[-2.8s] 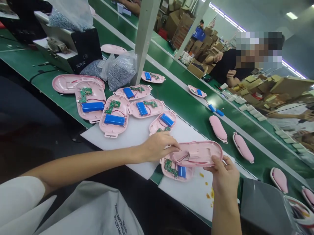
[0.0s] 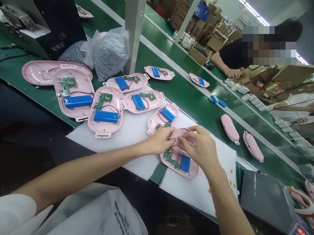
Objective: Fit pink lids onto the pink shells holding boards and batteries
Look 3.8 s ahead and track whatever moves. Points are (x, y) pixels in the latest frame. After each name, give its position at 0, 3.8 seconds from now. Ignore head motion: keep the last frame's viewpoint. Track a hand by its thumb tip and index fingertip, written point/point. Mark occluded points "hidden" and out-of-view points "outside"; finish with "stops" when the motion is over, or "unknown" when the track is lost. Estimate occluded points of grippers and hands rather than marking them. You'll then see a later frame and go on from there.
left hand: (175, 139)/(177, 142) (175, 147)/(173, 150)
right hand: (181, 136)/(183, 140) (249, 226)/(243, 214)

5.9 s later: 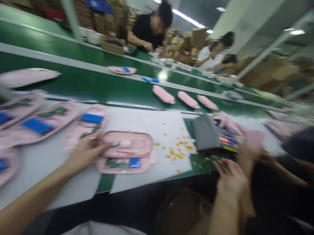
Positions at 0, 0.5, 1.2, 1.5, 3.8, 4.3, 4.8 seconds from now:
pink shell with board and battery: (125, 163) (125, 163) (123, 170) (133, 152) hidden hidden hidden
pink lid with wires: (127, 144) (106, 144) (113, 168) (129, 150) hidden hidden hidden
pink shell with board and battery: (88, 126) (88, 126) (88, 126) (86, 134) (139, 166) (126, 176) (118, 161)
left hand: (115, 146)/(107, 146) (106, 146)/(105, 148) (97, 172)/(116, 160) (92, 123)/(101, 113) (143, 171)/(136, 159) (109, 194)/(116, 178) (110, 159)/(117, 153)
right hand: (226, 157)/(228, 163) (110, 140)/(112, 144) (119, 167)/(115, 160) (130, 154)/(129, 136) unknown

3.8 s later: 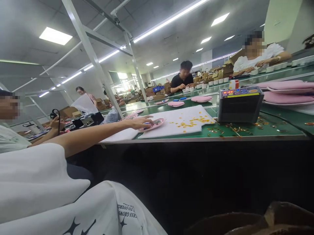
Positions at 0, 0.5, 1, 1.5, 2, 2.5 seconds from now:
pink shell with board and battery: (151, 125) (145, 129) (146, 127) stops
pink lid with wires: hidden hidden (154, 123) (150, 113) (148, 108) (141, 104)
left hand: (152, 126)/(153, 127) (136, 135)/(140, 130) (140, 124)/(143, 122) (138, 114)/(140, 119) (136, 113)/(137, 114) (133, 109)/(134, 111)

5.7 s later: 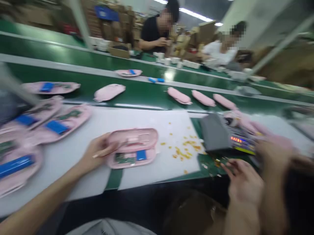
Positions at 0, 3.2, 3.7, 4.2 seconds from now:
pink shell with board and battery: (110, 92) (117, 136) (124, 153) (122, 166)
left hand: (119, 144)/(119, 145) (139, 168)/(145, 154) (108, 165)/(114, 160) (103, 166)/(107, 162)

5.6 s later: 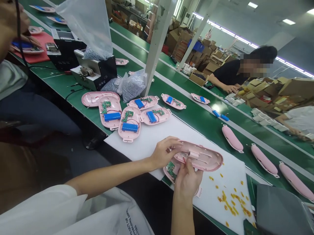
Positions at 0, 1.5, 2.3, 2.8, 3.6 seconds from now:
pink lid with wires: (197, 155) (183, 150) (181, 149) (181, 151) (183, 155)
left hand: (182, 149)/(181, 144) (178, 151)/(174, 145) (176, 152)/(181, 151) (174, 152)/(180, 151) (177, 157)/(179, 157)
right hand: (188, 156)/(200, 152) outside (178, 148)/(181, 152) (178, 148)/(183, 150) (188, 157)/(185, 160)

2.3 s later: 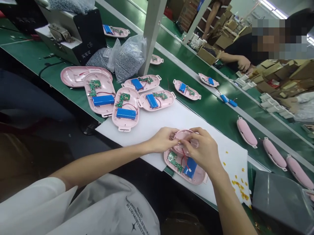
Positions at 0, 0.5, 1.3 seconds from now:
pink lid with wires: (186, 139) (187, 141) (189, 146)
left hand: (181, 142)/(186, 141) (179, 142)/(186, 142) (182, 148)/(184, 147)
right hand: (184, 138)/(186, 142) (183, 137)/(188, 139) (196, 149)/(191, 151)

